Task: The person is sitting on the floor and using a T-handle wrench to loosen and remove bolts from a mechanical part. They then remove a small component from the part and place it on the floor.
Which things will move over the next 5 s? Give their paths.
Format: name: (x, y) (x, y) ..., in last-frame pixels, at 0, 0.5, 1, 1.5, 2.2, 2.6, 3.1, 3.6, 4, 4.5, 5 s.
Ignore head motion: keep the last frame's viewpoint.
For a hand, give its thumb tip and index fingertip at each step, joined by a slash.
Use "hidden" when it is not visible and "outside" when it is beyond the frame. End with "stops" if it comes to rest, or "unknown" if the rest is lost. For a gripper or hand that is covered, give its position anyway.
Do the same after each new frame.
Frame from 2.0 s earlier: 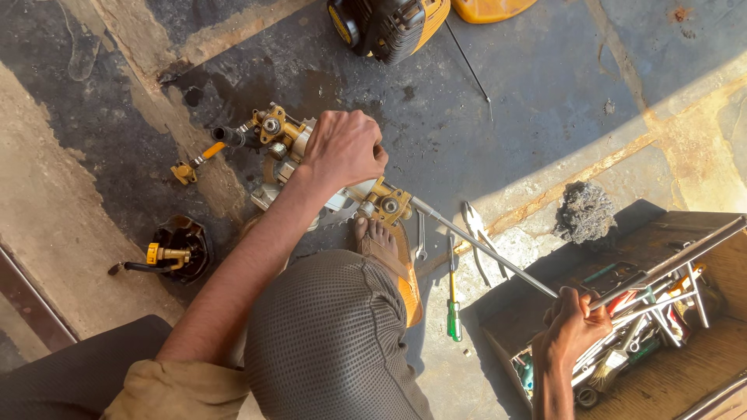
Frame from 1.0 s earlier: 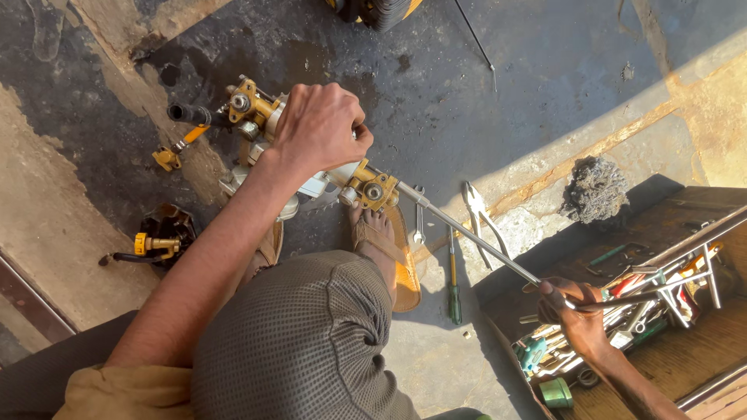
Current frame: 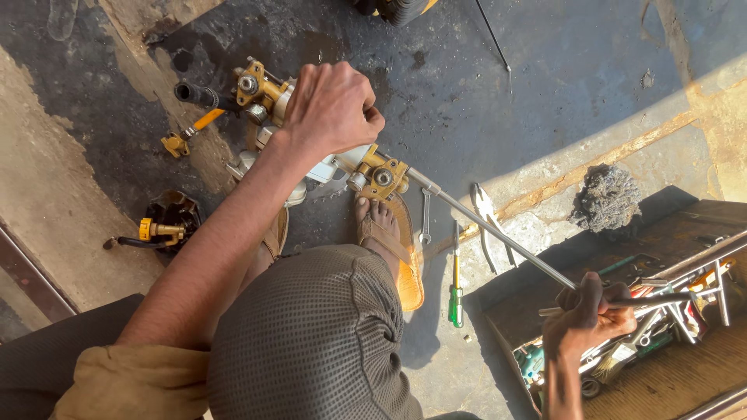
T-handle socket wrench: (507, 240) (516, 259) (546, 240) (530, 221) (531, 174) (538, 164) (537, 159) (526, 148) (556, 140) (545, 154) (543, 149)
brass and silver pump assembly: (310, 140) (317, 137) (327, 140) (325, 134) (317, 130) (313, 133) (315, 133) (311, 126) (310, 119) (305, 120) (300, 113)
left hand: (369, 113)/(360, 112) (379, 116)/(369, 112) (392, 116)/(379, 113) (389, 104)/(372, 105) (373, 76)/(353, 82) (364, 74)/(343, 86) (365, 77)/(345, 84) (362, 66)/(341, 73) (363, 57)/(338, 73) (358, 56)/(334, 69) (351, 49)/(329, 71)
right hand: (594, 276)/(601, 308) (559, 310)/(554, 301) (611, 280)/(620, 257) (612, 257)/(612, 246) (673, 178)/(639, 178) (677, 178)/(685, 194) (655, 146)/(637, 140) (654, 156)/(658, 164) (657, 166)/(653, 141) (619, 163)/(621, 162) (639, 136)/(636, 171)

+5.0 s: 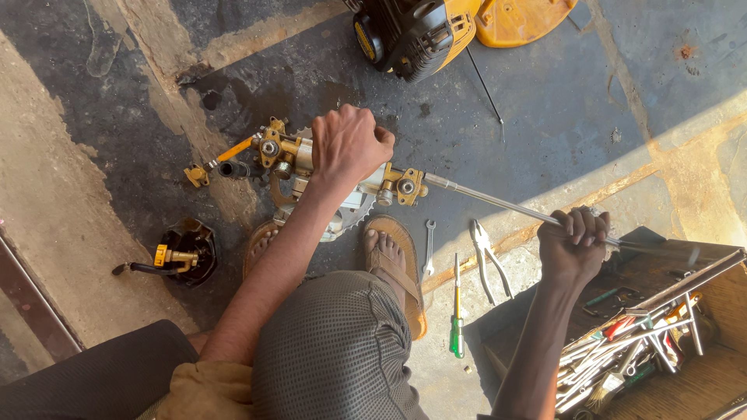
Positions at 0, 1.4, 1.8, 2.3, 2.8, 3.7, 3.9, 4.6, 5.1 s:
T-handle socket wrench: (531, 212) (531, 212) (528, 210) (527, 206) (526, 215) (529, 219) (529, 216) (546, 250) (524, 252)
left hand: (379, 129)/(361, 145) (370, 132)/(353, 144) (371, 131)/(354, 144) (371, 130)/(353, 143) (368, 131)/(351, 142) (370, 133)/(351, 145) (372, 133)/(354, 146) (386, 142)/(366, 139) (388, 141)/(366, 142)
right hand: (607, 207)/(606, 236) (629, 244)/(605, 216) (615, 255)/(590, 210) (618, 237)/(595, 216) (580, 220)/(583, 218) (642, 237)/(615, 206) (623, 264)/(599, 219) (645, 276)/(643, 290) (616, 277)/(613, 292)

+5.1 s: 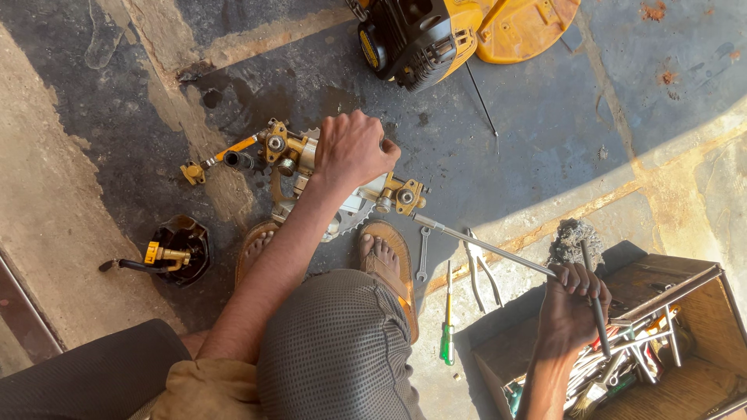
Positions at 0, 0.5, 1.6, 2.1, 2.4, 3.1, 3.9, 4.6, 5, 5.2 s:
T-handle socket wrench: (516, 258) (506, 256) (500, 259) (502, 264) (499, 281) (506, 260) (518, 264) (515, 233) stops
right hand: (602, 283)/(599, 297) (581, 284)/(581, 296) (563, 281)/(555, 276) (566, 291)/(582, 301) (532, 313)/(532, 296) (600, 290)/(566, 261) (592, 278)/(582, 271) (598, 266)/(592, 244) (574, 247)/(576, 235) (607, 249)/(575, 226)

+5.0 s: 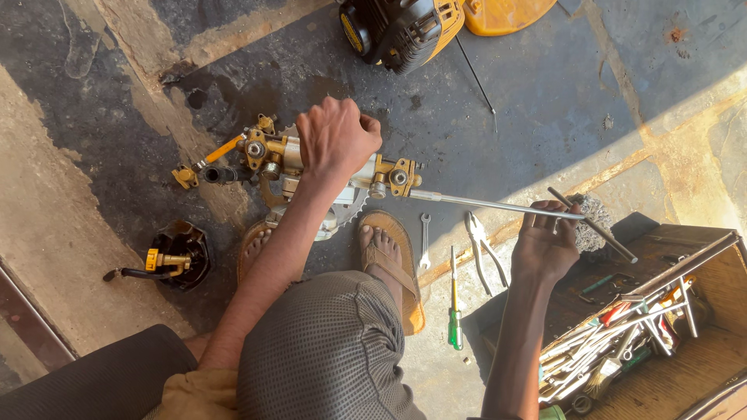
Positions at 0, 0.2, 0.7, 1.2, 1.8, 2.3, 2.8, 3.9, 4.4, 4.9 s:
right hand: (573, 220)/(574, 207) (607, 220)/(574, 198) (561, 211)/(558, 211) (603, 226)/(574, 196) (613, 252)/(563, 216) (560, 226)/(575, 216) (570, 213)/(569, 239) (571, 234)/(578, 220) (567, 221)/(567, 225) (626, 248)/(578, 210)

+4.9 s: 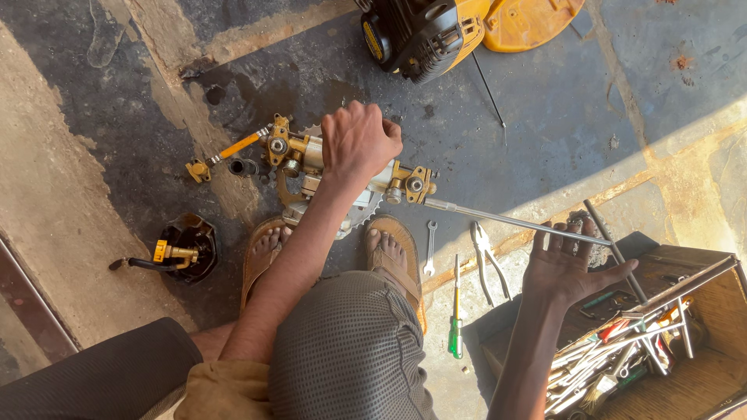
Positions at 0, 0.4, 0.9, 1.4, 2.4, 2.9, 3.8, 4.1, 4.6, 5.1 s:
T-handle socket wrench: (528, 225) (519, 232) (526, 224) (519, 227) (522, 224) (516, 223) (537, 220) (549, 224) (535, 221) (530, 228)
brass and silver pump assembly: (343, 174) (343, 173) (344, 174) (342, 174) (343, 173) (342, 174) (356, 169) (362, 166) stops
left hand: (389, 127)/(370, 133) (388, 125)/(372, 128) (387, 125)/(371, 129) (388, 128)/(372, 130) (388, 126)/(370, 131) (387, 125)/(371, 131) (404, 120)/(387, 125) (411, 117)/(393, 129) (407, 112)/(390, 123) (406, 113)/(389, 124)
right hand: (640, 264)/(593, 224) (576, 242)/(582, 241) (610, 258)/(596, 232) (576, 237)/(575, 227) (609, 259)/(582, 229) (589, 241)/(578, 227) (636, 229)/(615, 231) (652, 249)/(635, 243) (616, 244)/(614, 241) (606, 249)/(598, 252)

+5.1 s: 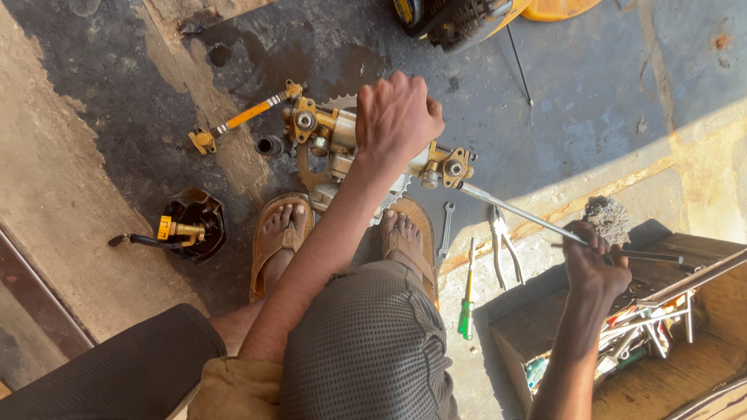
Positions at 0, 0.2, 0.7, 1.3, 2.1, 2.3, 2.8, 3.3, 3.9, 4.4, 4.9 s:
T-handle socket wrench: (543, 223) (542, 217) (548, 205) (553, 217) (562, 211) (559, 212) (551, 215) (548, 220) (555, 226) (562, 229) (579, 240)
left hand: (427, 101)/(407, 112) (427, 102)/(406, 110) (429, 98)/(409, 104) (428, 98)/(407, 104) (425, 103)/(406, 104) (425, 101)/(405, 105) (429, 105)/(409, 108) (430, 103)/(410, 106) (428, 106)/(408, 115) (430, 104)/(410, 111) (508, 193)/(510, 170)
right hand: (619, 249)/(611, 252) (616, 237)/(614, 234) (640, 211)/(634, 223) (622, 244)/(612, 223) (667, 220)/(659, 219) (679, 232)/(663, 217) (616, 227)/(620, 215) (610, 233)/(612, 226) (649, 261)/(637, 236) (653, 259)/(650, 252) (676, 276)/(670, 276)

